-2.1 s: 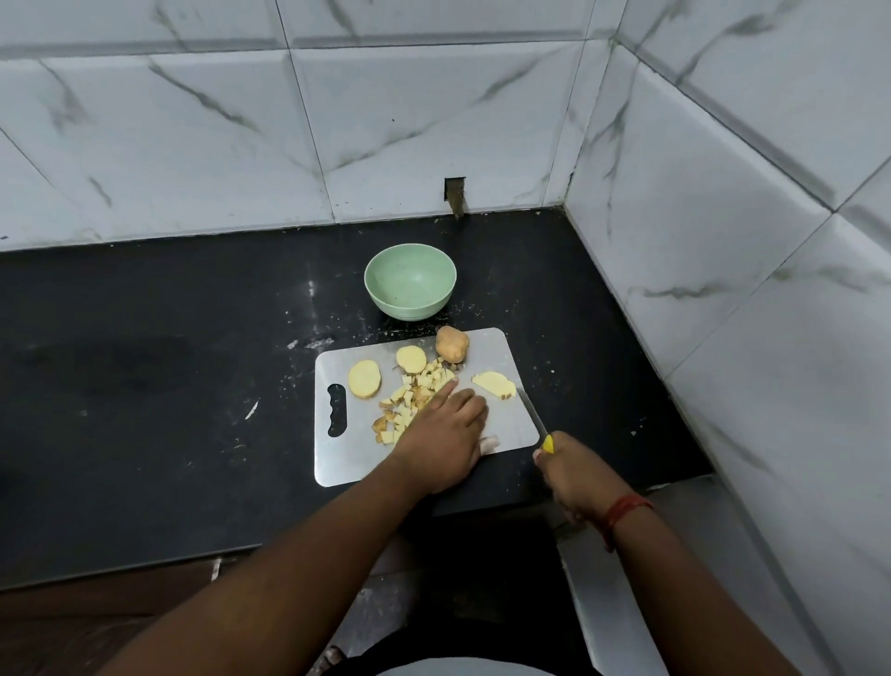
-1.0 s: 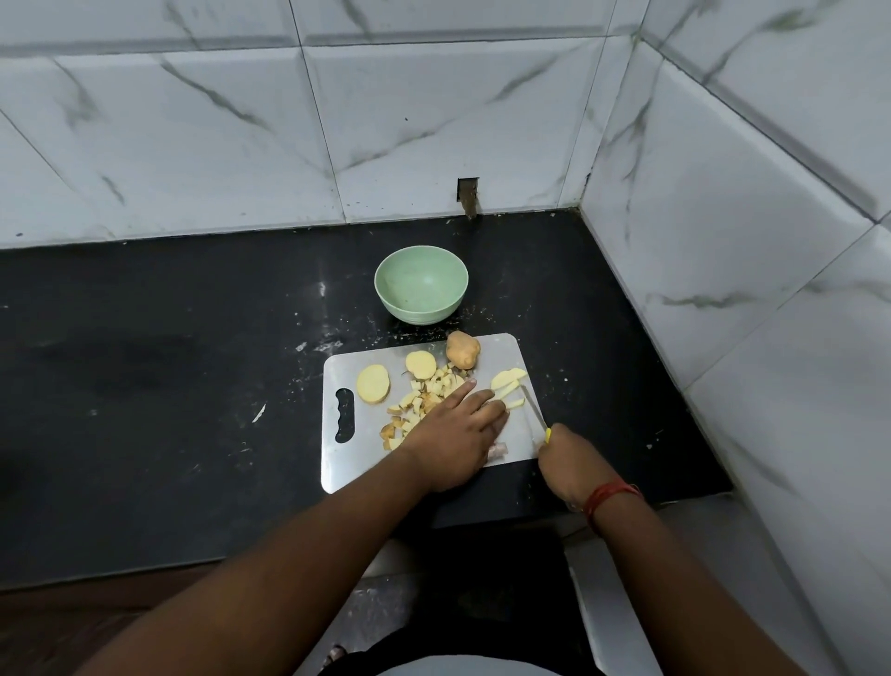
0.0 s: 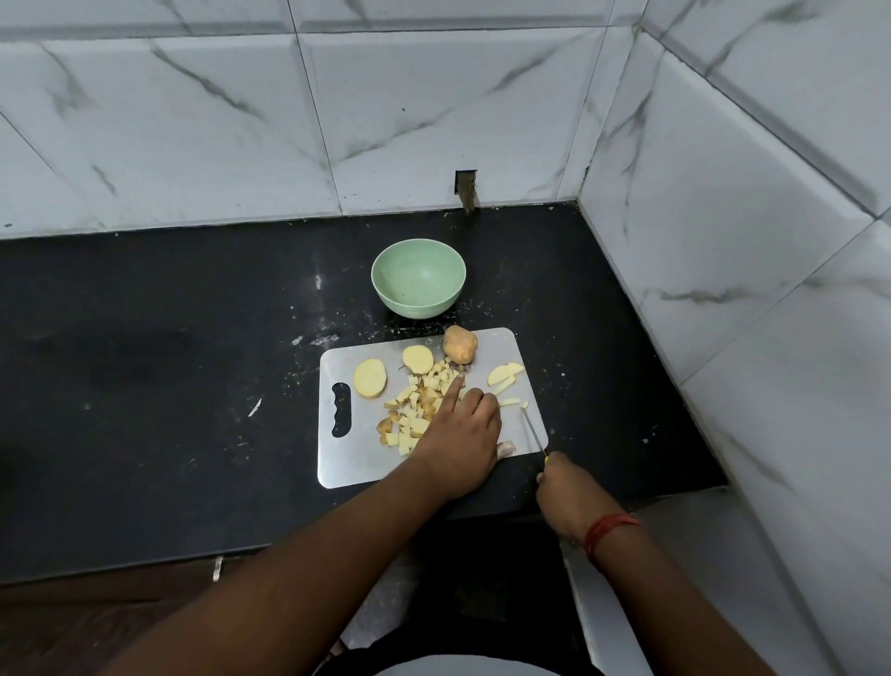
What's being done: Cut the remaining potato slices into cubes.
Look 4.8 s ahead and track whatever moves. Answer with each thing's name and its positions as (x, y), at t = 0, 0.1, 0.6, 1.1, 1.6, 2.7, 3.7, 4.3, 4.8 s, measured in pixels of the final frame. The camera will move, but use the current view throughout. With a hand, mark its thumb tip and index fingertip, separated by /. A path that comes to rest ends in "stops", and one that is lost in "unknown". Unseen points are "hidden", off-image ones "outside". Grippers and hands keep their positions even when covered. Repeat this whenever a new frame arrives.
yellow-handled knife: (536, 439) (536, 440) (526, 432) (525, 432) (527, 444) (546, 440) (544, 416) (536, 424) (530, 424)
thin potato strip: (503, 385) (503, 385) (503, 385) (503, 385) (503, 385) (503, 385) (516, 392) (517, 396) (518, 399)
left hand: (507, 443)/(485, 409) (505, 443)/(485, 410) (503, 441)/(487, 403) (503, 441)/(484, 408) (503, 438)/(487, 406) (492, 426)/(480, 411) (513, 430)/(499, 396) (515, 431)/(497, 408) (502, 439)/(498, 399)
right hand: (548, 480)/(550, 475) (545, 477)/(548, 475) (536, 467)/(536, 460) (535, 468)/(537, 462) (535, 482)/(538, 478) (542, 466)/(549, 482) (543, 439)/(550, 447) (541, 461)/(547, 451) (539, 456)/(542, 448)

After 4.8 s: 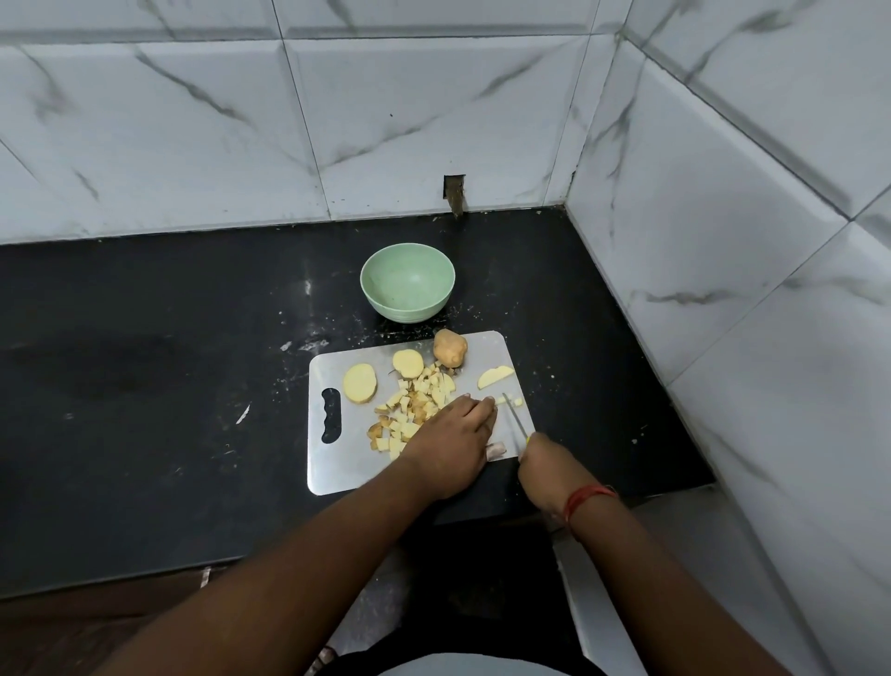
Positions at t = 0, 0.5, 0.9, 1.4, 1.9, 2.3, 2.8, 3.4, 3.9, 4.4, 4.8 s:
yellow-handled knife: (521, 426) (523, 430) (520, 439) (508, 431) (554, 435) (567, 425) (551, 421) (529, 416) (534, 431) stops
potato strip: (496, 378) (496, 378) (496, 378) (496, 378) (496, 378) (496, 378) (504, 376) (504, 398) stops
curved potato strip: (493, 372) (493, 372) (493, 372) (493, 372) (493, 372) (493, 372) (504, 370) (501, 391) stops
left hand: (493, 441)/(488, 402) (498, 448)/(492, 400) (497, 446)/(482, 405) (495, 448)/(482, 404) (511, 432)/(492, 401) (508, 439)/(488, 405) (508, 412)/(495, 371) (505, 434)/(497, 399) (502, 436)/(490, 399) (496, 435)/(491, 403) (492, 435)/(488, 404)
right hand: (530, 458)/(533, 451) (531, 461)/(532, 460) (529, 477)/(531, 475) (520, 464)/(521, 463) (547, 460)/(553, 470) (560, 448)/(565, 460) (543, 444)/(547, 454) (532, 436)/(534, 443) (540, 461)/(546, 466) (536, 461)/(539, 453) (536, 465)/(542, 458)

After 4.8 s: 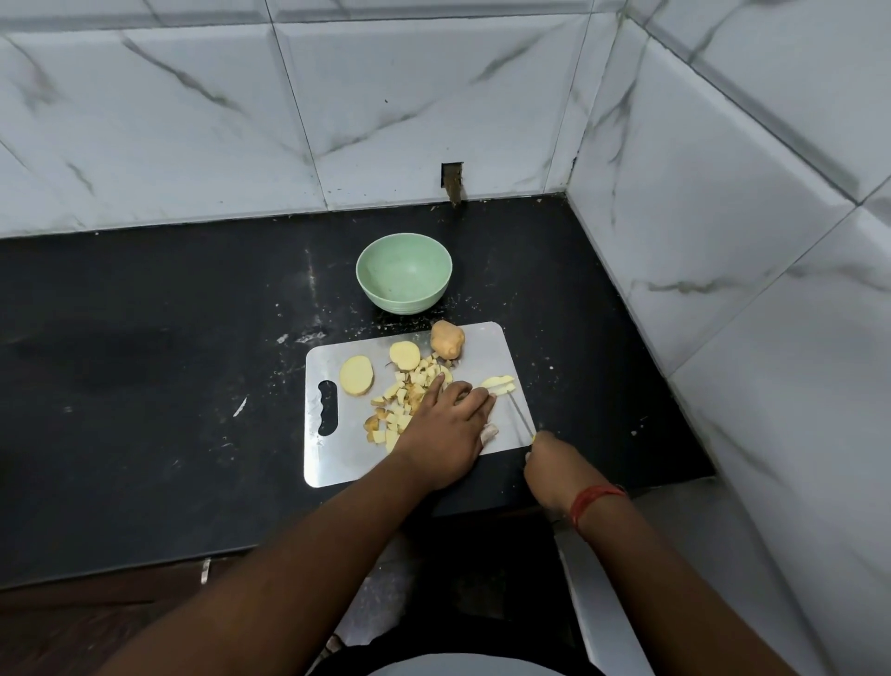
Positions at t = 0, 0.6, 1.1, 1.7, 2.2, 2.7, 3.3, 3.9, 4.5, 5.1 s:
yellow-handled knife: (525, 422) (524, 418) (524, 409) (524, 418) (520, 413) (523, 428) (520, 428) (512, 432) (503, 426) (538, 426)
right hand: (533, 457)/(539, 450) (533, 452)/(535, 444) (537, 445)/(541, 434) (535, 452)/(538, 442) (531, 446)/(533, 442) (532, 460)/(534, 459) (526, 455)/(533, 460) (524, 468)/(526, 467) (512, 457)/(516, 458) (535, 455)/(545, 469)

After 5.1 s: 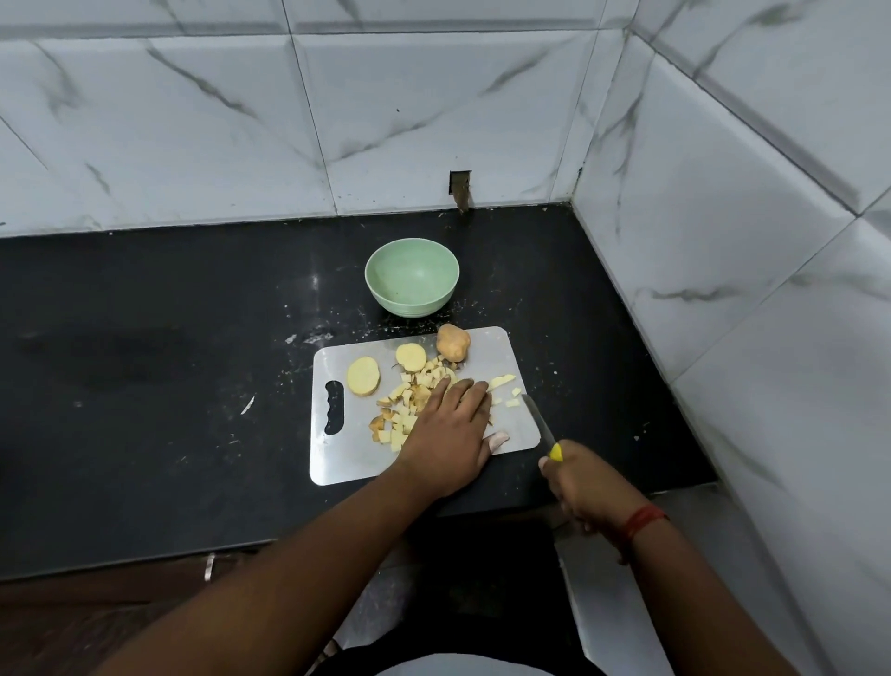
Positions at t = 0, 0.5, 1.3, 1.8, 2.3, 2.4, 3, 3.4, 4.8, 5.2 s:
yellow-handled knife: (543, 429) (565, 417) (504, 362) (499, 363) (526, 380) (534, 382) (532, 424) (528, 428) (517, 432) (524, 457)
curved potato strip: (501, 381) (501, 381) (501, 383) (496, 385) (510, 408) stops
left hand: (499, 432)/(481, 399) (517, 455)/(514, 399) (502, 441)/(494, 394) (477, 432)/(481, 393) (495, 455)/(488, 412) (496, 456)/(486, 414) (506, 448)/(489, 408) (508, 441)/(499, 406) (503, 444)/(492, 404) (503, 441)/(487, 411)
right hand: (540, 458)/(550, 472) (557, 439)/(563, 453) (523, 391)/(515, 379) (517, 387)/(511, 377) (535, 403)/(527, 393) (539, 406)/(531, 398) (538, 459)/(543, 446) (532, 466)/(535, 462) (526, 469)/(530, 464) (534, 497)/(535, 495)

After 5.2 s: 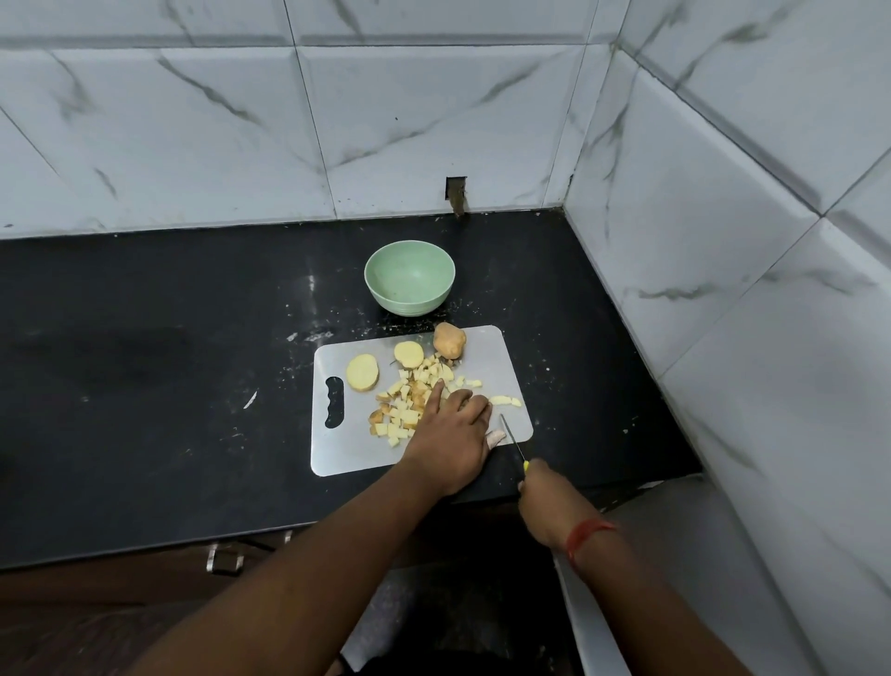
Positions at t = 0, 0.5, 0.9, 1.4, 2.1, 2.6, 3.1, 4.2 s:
yellow-handled knife: (517, 447) (567, 410) (532, 398) (517, 399) (516, 402) (525, 399) (551, 400) (530, 420)
round potato slice: (408, 354) (408, 354) (408, 354) (410, 350) hidden hidden (508, 397) (503, 395)
left hand: (497, 432)/(481, 405) (519, 434)/(514, 404) (479, 408)/(465, 381) (421, 372)/(423, 352) (405, 348)/(389, 342) (425, 358)/(437, 340) (488, 420)/(490, 403) (501, 433)/(497, 401)
right hand: (526, 486)/(527, 484) (557, 434)/(563, 448) (527, 420)/(534, 433) (514, 421)/(518, 433) (513, 424)/(515, 431) (522, 421)/(525, 429) (543, 421)/(545, 428) (531, 442)/(535, 444)

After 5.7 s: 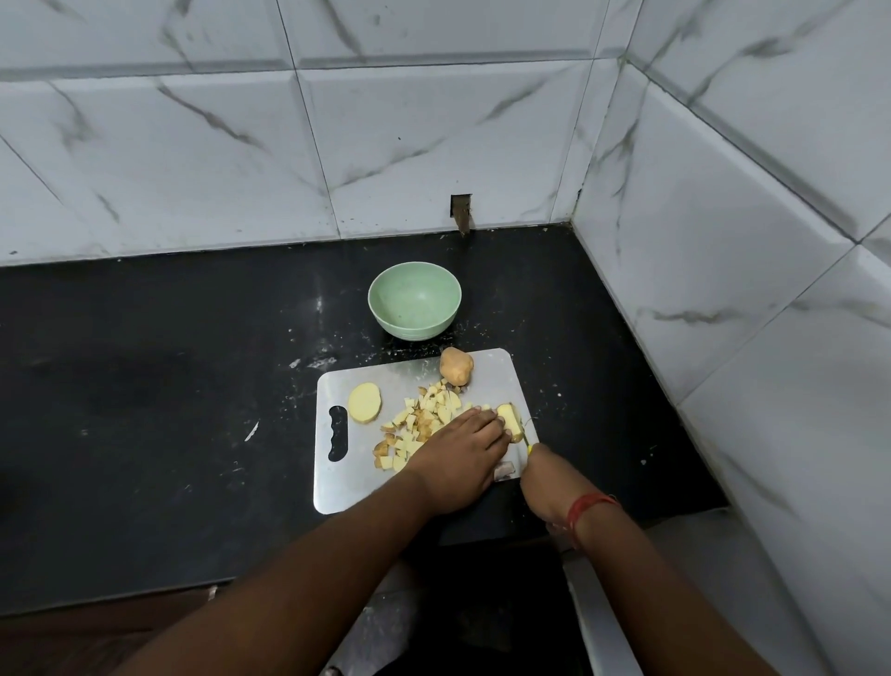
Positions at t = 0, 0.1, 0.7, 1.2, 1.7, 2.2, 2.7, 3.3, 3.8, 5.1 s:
yellow-handled knife: (525, 438) (531, 452) (522, 433) (527, 455) (539, 457) (513, 429) (511, 431) (546, 466) (520, 407) (520, 385)
left hand: (498, 462)/(502, 434) (501, 462)/(502, 432) (501, 464)/(500, 431) (499, 468)/(501, 431) (497, 468)/(501, 425) (499, 471)/(500, 429) (499, 469)/(500, 428) (502, 464)/(500, 425) (500, 450)/(494, 418) (506, 463)/(504, 421)
right hand: (525, 465)/(524, 466) (520, 457)/(523, 486) (530, 467)/(532, 463) (529, 493)/(533, 498) (542, 489)/(546, 495) (523, 461)/(524, 458) (520, 468)/(520, 464) (546, 498)/(551, 506) (507, 432)/(521, 416) (528, 413)/(517, 404)

